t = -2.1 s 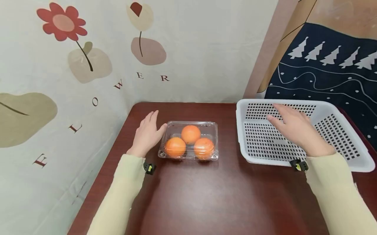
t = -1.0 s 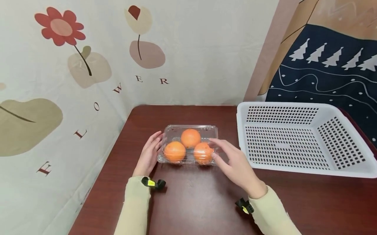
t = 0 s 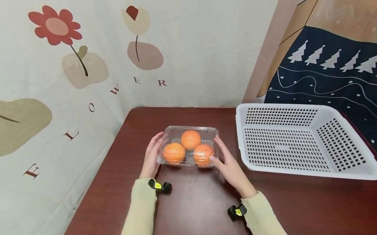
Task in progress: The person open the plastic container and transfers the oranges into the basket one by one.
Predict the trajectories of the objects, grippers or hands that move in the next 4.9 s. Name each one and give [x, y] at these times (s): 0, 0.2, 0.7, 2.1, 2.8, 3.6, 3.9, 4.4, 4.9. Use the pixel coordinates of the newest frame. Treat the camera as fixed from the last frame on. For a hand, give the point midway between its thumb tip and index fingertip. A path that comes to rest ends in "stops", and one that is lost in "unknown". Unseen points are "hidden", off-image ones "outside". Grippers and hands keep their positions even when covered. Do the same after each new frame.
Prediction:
left hand: [156, 137] [156, 136] [158, 136] [163, 147] stops

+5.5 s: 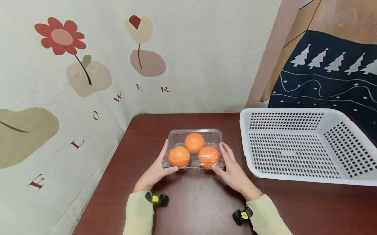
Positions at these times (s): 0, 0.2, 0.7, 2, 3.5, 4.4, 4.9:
right hand: [211, 155] [210, 155] [210, 154] [212, 152] [215, 147] stops

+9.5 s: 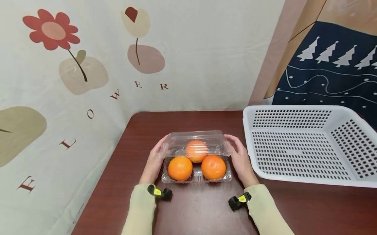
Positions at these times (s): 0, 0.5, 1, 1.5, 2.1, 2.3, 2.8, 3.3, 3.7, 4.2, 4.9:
clear plastic clamshell container of oranges: [196, 157] [196, 156] [197, 156] [196, 154] [196, 151] [196, 150] [196, 148] [196, 148] [196, 146] stops

